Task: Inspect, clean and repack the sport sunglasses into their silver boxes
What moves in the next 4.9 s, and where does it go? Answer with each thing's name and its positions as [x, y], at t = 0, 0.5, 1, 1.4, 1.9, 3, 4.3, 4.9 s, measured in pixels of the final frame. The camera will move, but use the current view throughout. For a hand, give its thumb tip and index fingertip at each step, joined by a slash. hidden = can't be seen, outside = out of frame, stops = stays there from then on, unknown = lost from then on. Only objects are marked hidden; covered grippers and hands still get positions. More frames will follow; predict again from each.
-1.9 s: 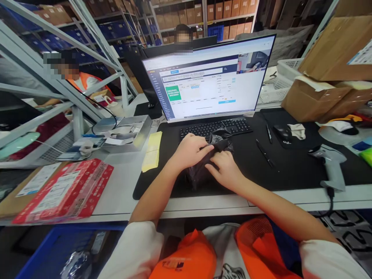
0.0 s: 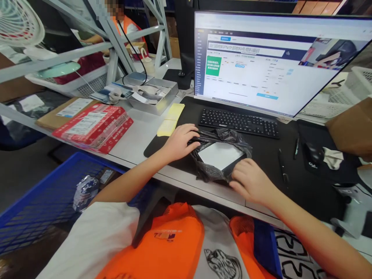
black plastic mailer bag: [220, 159] [215, 148] [226, 156] [244, 163] [224, 148] [160, 112] [142, 125] [142, 125]
silver box sleeve with sunglasses print: [220, 155] [206, 164] [235, 150] [276, 139] hidden [271, 153] [243, 143] [250, 143]
left hand: [199, 143]/[199, 140] [210, 183]/[201, 146] [222, 171]/[227, 131] [221, 155]/[223, 157] [208, 132]/[208, 132] [159, 131]/[157, 133] [209, 132]/[210, 123] [212, 131]/[211, 119]
right hand: [229, 178]/[235, 182] [218, 175]/[201, 150] [242, 169]/[251, 132] [299, 155]/[297, 134] unknown

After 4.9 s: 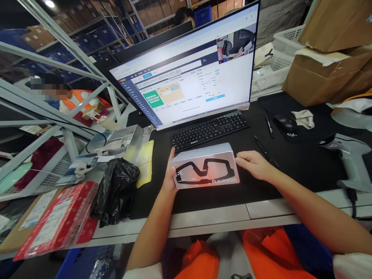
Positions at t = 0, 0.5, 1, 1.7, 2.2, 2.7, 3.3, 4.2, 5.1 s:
silver box sleeve with sunglasses print: [205, 167] [207, 166] [196, 163] [202, 165] [205, 181] [203, 189] [193, 206] [24, 220] [102, 192]
silver inner box tray: hidden hidden hidden hidden hidden [238, 172] [236, 185] [242, 163] [234, 163]
black zippered sunglasses case: hidden hidden hidden hidden hidden hidden hidden [248, 160] [235, 156]
left hand: [174, 166]/[174, 148] [172, 171]/[166, 147] [164, 183]/[150, 151] [170, 180]/[166, 150] [192, 215]/[166, 167] [186, 229]/[175, 201] [172, 257]/[152, 232] outside [93, 203]/[97, 175]
right hand: [234, 159]/[246, 167] [236, 156]/[247, 163] [253, 138]/[247, 146] [233, 181]/[233, 150] [234, 185]/[220, 159] [236, 184]/[224, 157] [235, 192]/[223, 171] [255, 173]/[251, 146] [245, 167]/[239, 141]

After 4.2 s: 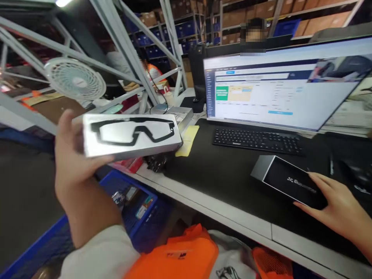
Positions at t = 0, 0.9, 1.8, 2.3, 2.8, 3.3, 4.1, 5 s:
silver box sleeve with sunglasses print: [133, 136] [159, 144] [150, 140] stops
silver inner box tray: [289, 181] [275, 177] [293, 170] [273, 166] [257, 162] [260, 161] [263, 156] [263, 156]
black zippered sunglasses case: [295, 182] [278, 173] [280, 163] [251, 149] [239, 188] [248, 190] [256, 178] [264, 183]
left hand: [120, 154]/[78, 104] [157, 148]/[163, 131] [279, 177]/[275, 168] [255, 159]/[249, 132] [230, 198]/[256, 169] [251, 202]/[267, 185] [251, 191]/[270, 167] [272, 194]/[274, 176]
right hand: [297, 198]/[306, 171] [286, 187]/[291, 161] [282, 182]/[318, 151] [282, 182]/[298, 159] [273, 183]/[282, 171] [277, 180]/[285, 179] [277, 185]/[271, 179] [280, 184]/[287, 195]

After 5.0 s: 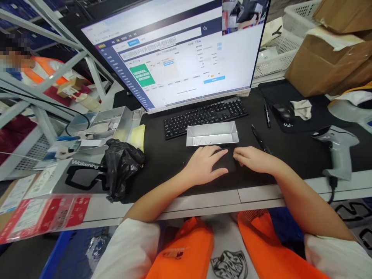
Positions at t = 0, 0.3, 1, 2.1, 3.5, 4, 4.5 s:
black zippered sunglasses case: [221, 162] [221, 163] [220, 167] [213, 180] [197, 173] [208, 181] [214, 178]
grey drawstring pouch with blue cord: hidden hidden hidden hidden [202, 169] [243, 139] [278, 114]
left hand: [228, 171]/[226, 151] [227, 169]/[228, 151] [224, 160]/[231, 156] [192, 168]/[212, 155] [197, 178]/[198, 154] [197, 188]/[200, 184] [208, 203]/[205, 189]
right hand: [234, 156]/[241, 163] [231, 156]/[241, 162] [236, 160]/[237, 162] [230, 176]/[240, 182] [209, 168]/[210, 169] unknown

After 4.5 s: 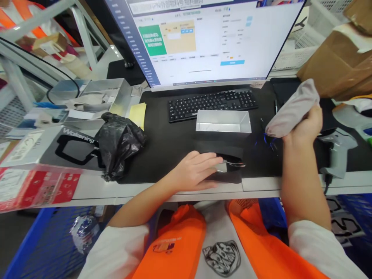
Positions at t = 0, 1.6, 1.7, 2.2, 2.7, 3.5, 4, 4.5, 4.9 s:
silver inner box tray: [223, 122] [223, 122] [223, 122] [223, 122] [223, 122] [213, 129] [211, 126] [207, 131] [201, 131]
black zippered sunglasses case: [224, 165] [236, 106] [234, 110] [230, 115] [242, 119] [221, 123] [222, 120] [219, 125] [213, 124]
grey drawstring pouch with blue cord: [292, 109] [288, 112] [288, 113] [283, 114] [278, 115] [284, 114] stops
left hand: [217, 188]/[213, 175] [224, 123]/[209, 119] [224, 126]/[213, 120] [217, 129]/[211, 121] [254, 116]/[255, 114] [245, 118]/[238, 120] [244, 116]/[237, 117] [240, 121]/[235, 123] [234, 116]/[231, 118]
right hand: [308, 105]/[307, 109] [303, 107]/[301, 109] [304, 107]/[302, 110] [299, 105]/[296, 109] [301, 102]/[293, 113] [311, 99]/[298, 108] [316, 97]/[300, 107] [312, 98]/[297, 107] [313, 98]/[297, 107]

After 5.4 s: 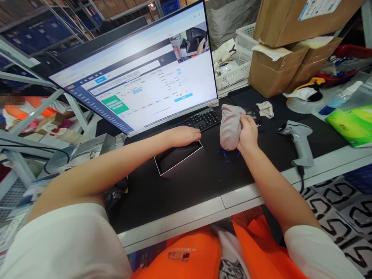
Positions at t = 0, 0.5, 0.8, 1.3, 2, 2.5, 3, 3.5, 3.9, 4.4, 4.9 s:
silver inner box tray: [178, 158] [179, 160] [179, 159] [178, 158] [182, 153] [169, 156] [169, 156] [169, 156] [169, 156] [169, 156] hidden
black zippered sunglasses case: [177, 153] [178, 155] [178, 155] [177, 154] [179, 149] [168, 153] [168, 153] [168, 153] [168, 153] [168, 153] hidden
grey drawstring pouch with blue cord: [231, 127] [230, 128] [230, 128] [230, 128] [229, 129] [215, 139] [154, 171] [168, 167] [179, 180] [172, 181] [166, 180]
left hand: [198, 140]/[196, 142] [198, 140]/[196, 141] [198, 140]/[196, 142] [193, 138]/[193, 140] [179, 171]/[166, 147] [192, 173]/[192, 153] [106, 182]/[137, 156] [160, 159]/[162, 138] [174, 175]/[172, 166] [169, 183]/[169, 182] [154, 180]/[156, 179]
right hand: [242, 111]/[240, 119] [242, 111]/[240, 119] [240, 112]/[240, 120] [240, 114]/[240, 120] [238, 116]/[239, 123] [217, 132]/[213, 133] [179, 162]/[193, 164] [168, 160]/[159, 156] [182, 163]/[177, 167] [182, 172]/[181, 174] [176, 171]/[178, 172]

